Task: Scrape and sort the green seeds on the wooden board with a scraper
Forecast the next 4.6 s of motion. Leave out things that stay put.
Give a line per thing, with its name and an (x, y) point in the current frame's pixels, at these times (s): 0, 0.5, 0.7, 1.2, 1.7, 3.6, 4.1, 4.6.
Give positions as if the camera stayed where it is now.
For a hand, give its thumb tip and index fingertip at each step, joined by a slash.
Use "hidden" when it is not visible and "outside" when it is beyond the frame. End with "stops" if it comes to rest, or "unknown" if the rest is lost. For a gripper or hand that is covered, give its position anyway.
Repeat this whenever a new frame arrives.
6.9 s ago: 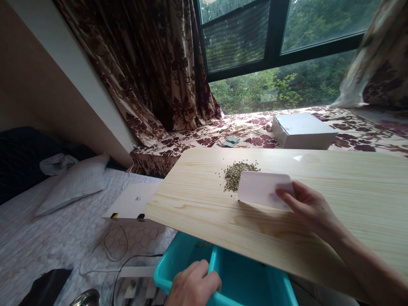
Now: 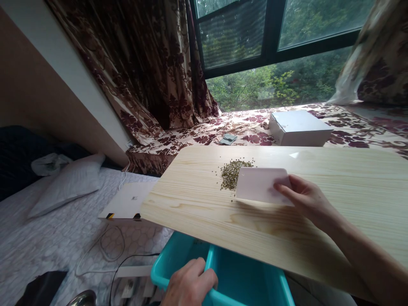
white plastic scraper: (263, 184) (262, 182) (257, 186) (255, 189) (262, 192) (265, 182) (258, 186) (272, 184)
teal divided plastic bin: (220, 275) (220, 276) (219, 276) (217, 275) (217, 276) hidden hidden (254, 279)
left hand: (220, 299)/(210, 292) (215, 298)/(208, 292) (214, 299)/(207, 292) (210, 305)/(206, 293) outside/(207, 291) unknown
right hand: (272, 182)/(271, 182) (270, 182)/(270, 184) (267, 185)/(266, 186) (265, 188)/(263, 187) (271, 189)/(272, 189) (276, 184)/(275, 184) (269, 186)/(270, 189) (280, 188)/(282, 190)

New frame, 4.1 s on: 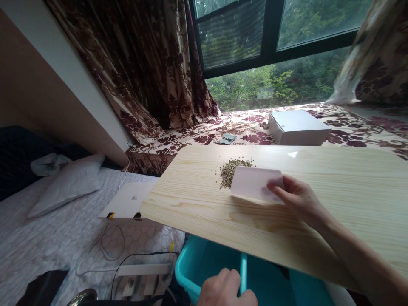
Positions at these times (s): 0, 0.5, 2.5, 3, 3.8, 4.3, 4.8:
white plastic scraper: (257, 184) (270, 183) (257, 174) (268, 178) (258, 203) (265, 177) (262, 180)
teal divided plastic bin: hidden (253, 276) hidden hidden (219, 271) stops
right hand: (267, 184)/(269, 188) (279, 187)/(281, 188) (264, 174)/(268, 179) (275, 177)/(279, 182) (268, 198)/(268, 202) (274, 178)/(275, 178) (271, 179)/(271, 179)

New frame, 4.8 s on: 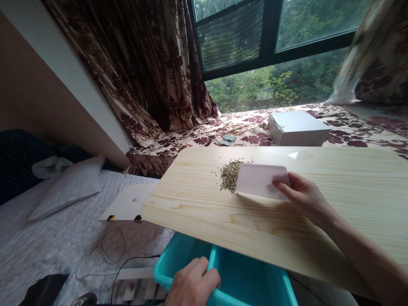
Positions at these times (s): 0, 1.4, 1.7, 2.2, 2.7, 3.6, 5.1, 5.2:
white plastic scraper: (263, 181) (258, 210) (267, 178) (257, 182) (257, 186) stops
left hand: (233, 305)/(213, 291) outside/(210, 291) outside/(214, 291) outside/(214, 291) outside/(214, 289) outside/(211, 290) outside/(210, 290) outside/(210, 290)
right hand: (271, 180)/(271, 181) (267, 203)/(265, 205) (274, 177)/(272, 177) (266, 181)/(267, 184) (266, 185)/(266, 185) (273, 181)/(270, 182) (268, 183)/(268, 182) (267, 184)/(267, 184)

